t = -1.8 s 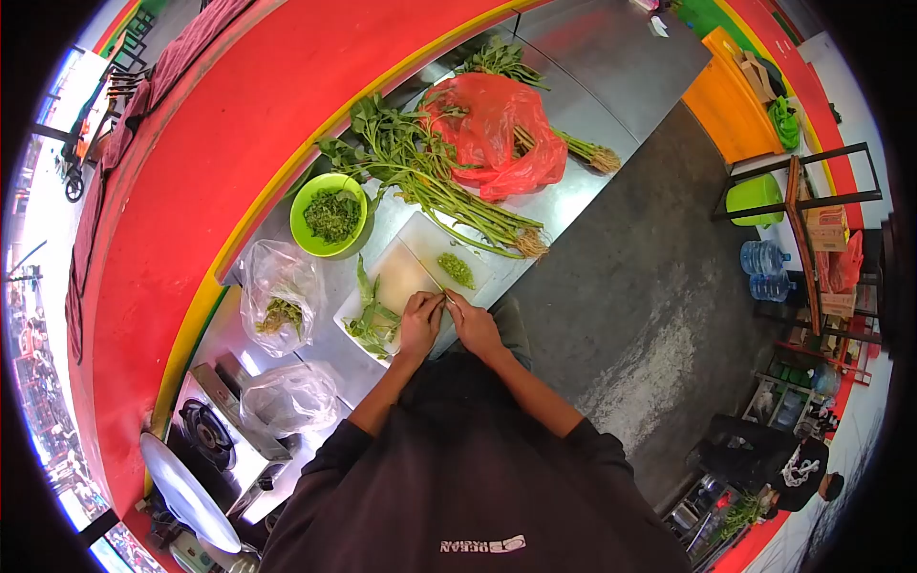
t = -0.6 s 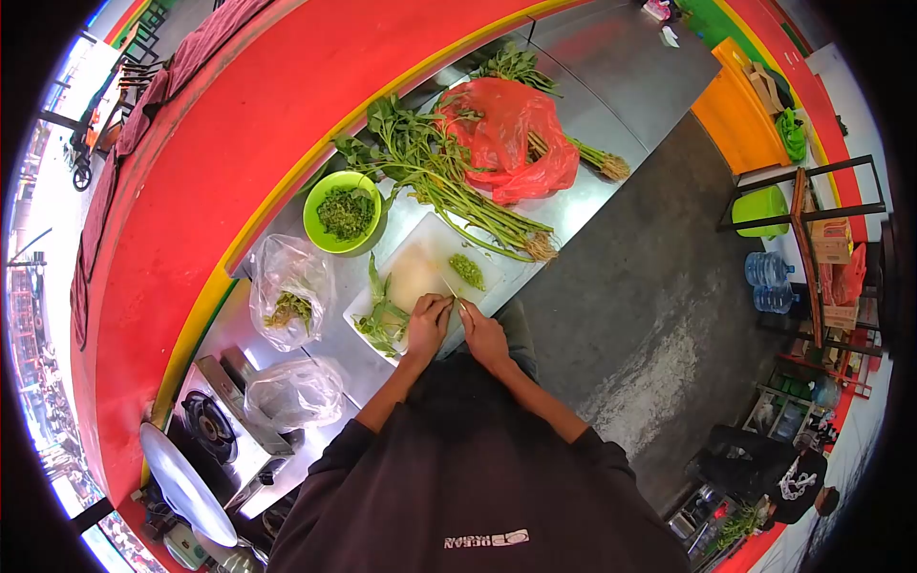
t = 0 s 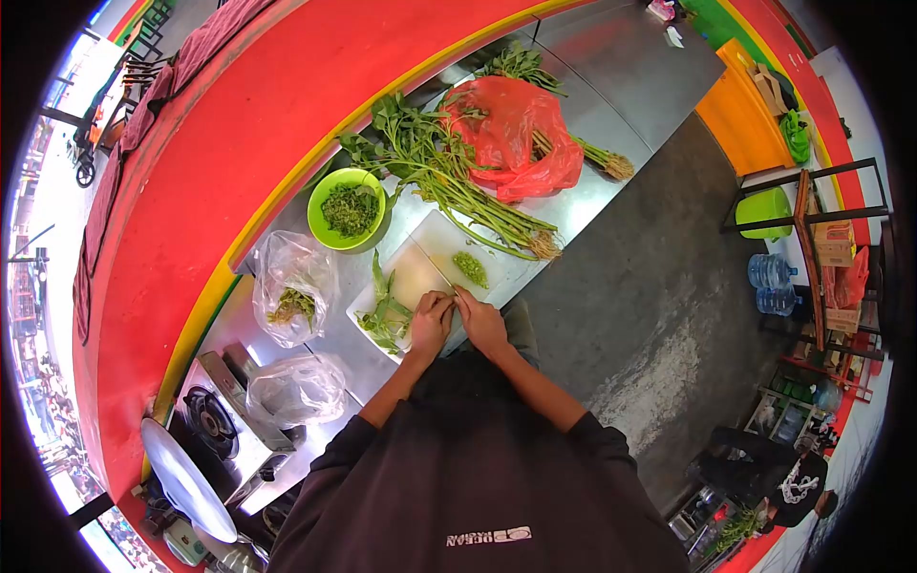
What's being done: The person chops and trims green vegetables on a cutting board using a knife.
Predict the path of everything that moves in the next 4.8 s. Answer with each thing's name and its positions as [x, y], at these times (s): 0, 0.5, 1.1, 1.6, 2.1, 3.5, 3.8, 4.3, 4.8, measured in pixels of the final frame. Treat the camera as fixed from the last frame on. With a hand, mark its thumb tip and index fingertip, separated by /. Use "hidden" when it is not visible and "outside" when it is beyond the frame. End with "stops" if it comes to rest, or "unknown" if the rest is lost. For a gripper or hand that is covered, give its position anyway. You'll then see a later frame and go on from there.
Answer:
right hand: [457, 300]/[457, 287] [456, 302]/[458, 289] [456, 305]/[458, 290] [476, 300]/[475, 287] [471, 317]/[468, 300] [468, 314]/[465, 300] [460, 305]/[458, 291] stops

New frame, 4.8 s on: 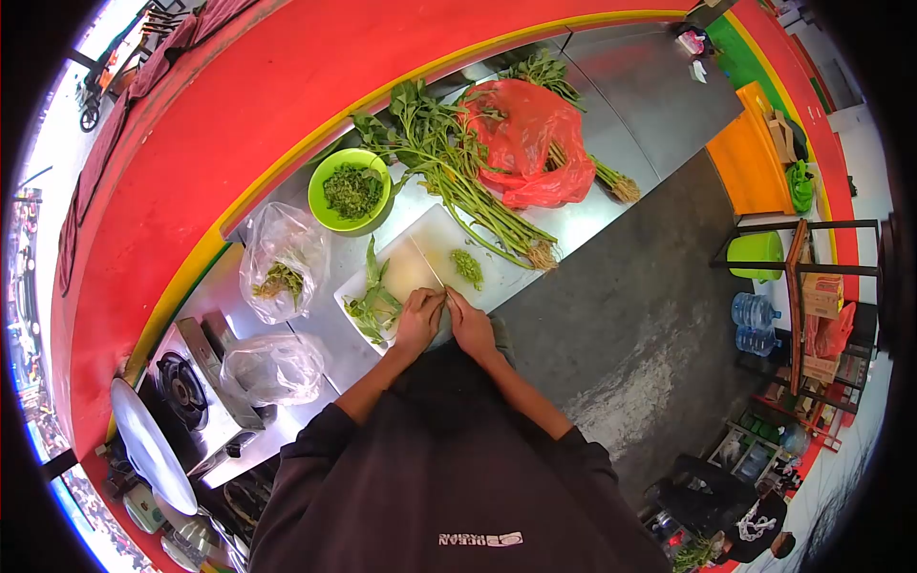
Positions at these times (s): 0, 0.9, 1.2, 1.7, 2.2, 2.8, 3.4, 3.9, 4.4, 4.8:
kitchen knife: [437, 278] [443, 291] [433, 280] [458, 279] [450, 278] [461, 293] [493, 303] [493, 271] [481, 277] [469, 305]
thin green vegetable stems: [443, 295] [442, 301] [442, 302] [449, 306] [447, 333] [447, 333] [447, 333] [459, 348] [438, 310] [438, 319]
left hand: [441, 305]/[443, 297] [441, 304]/[441, 298] [441, 305]/[442, 299] [443, 303]/[443, 297] [446, 306]/[467, 289] [419, 275]/[435, 251] [449, 265]/[451, 252] [455, 283]/[471, 285] [450, 282]/[443, 270] [442, 301]/[442, 292]
right hand: [450, 304]/[448, 289] [454, 316]/[453, 299] [447, 310]/[447, 292] [467, 306]/[469, 290] [463, 311]/[475, 283] [478, 326]/[486, 303] [509, 341]/[512, 328] [482, 306]/[472, 294] [484, 307]/[483, 295] [482, 337]/[483, 323]

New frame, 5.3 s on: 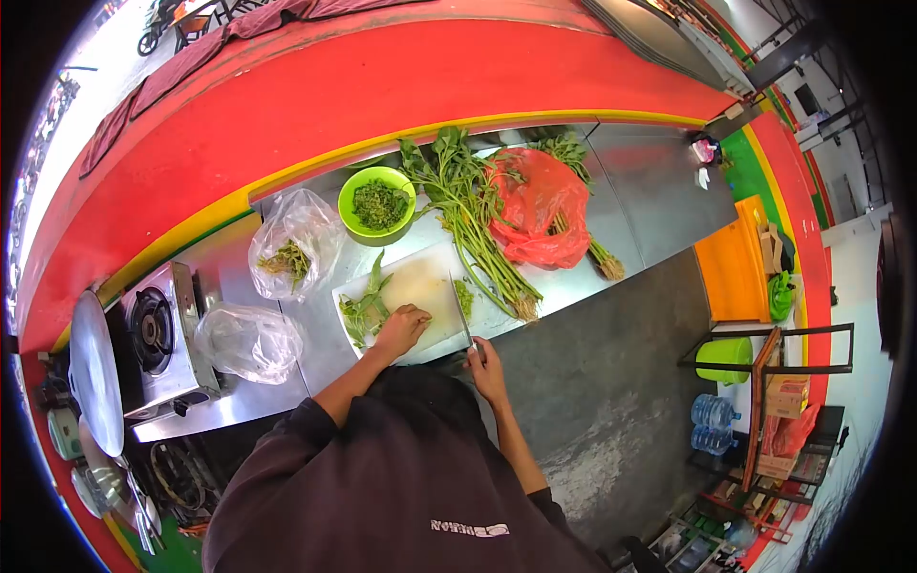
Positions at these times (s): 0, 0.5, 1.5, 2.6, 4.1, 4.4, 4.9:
kitchen knife: [464, 321] [448, 318] [448, 319] [446, 311] [440, 300] stops
thin green vegetable stems: [427, 328] [432, 321] [438, 306] stops
right hand: [470, 347]/[471, 337] [457, 348]/[457, 337] [456, 349]/[457, 335] [454, 344]/[454, 326] [446, 326]/[449, 309] stops

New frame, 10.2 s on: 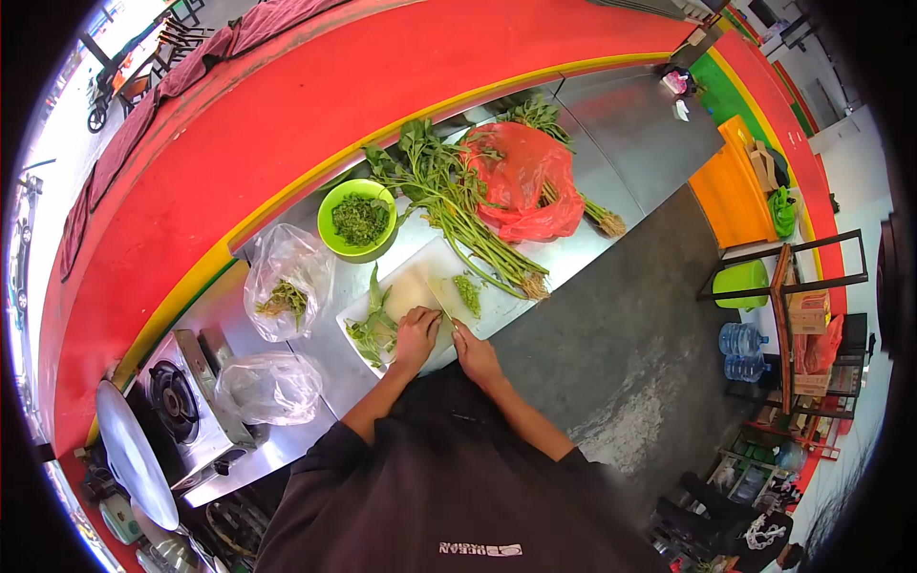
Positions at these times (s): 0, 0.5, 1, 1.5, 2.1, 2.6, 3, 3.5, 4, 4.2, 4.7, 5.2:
kitchen knife: [444, 309] [449, 313] [459, 320] [456, 323] [452, 323] [449, 317] [450, 321] [448, 318] [448, 320] [443, 312] stops
right hand: [454, 334]/[454, 319] [463, 342]/[461, 325] [475, 355]/[473, 337] [472, 356]/[469, 338] [470, 356]/[466, 339] [464, 348]/[460, 330] [464, 350]/[461, 336] [459, 346]/[458, 332] [458, 348]/[456, 332] [454, 338]/[454, 322] stops

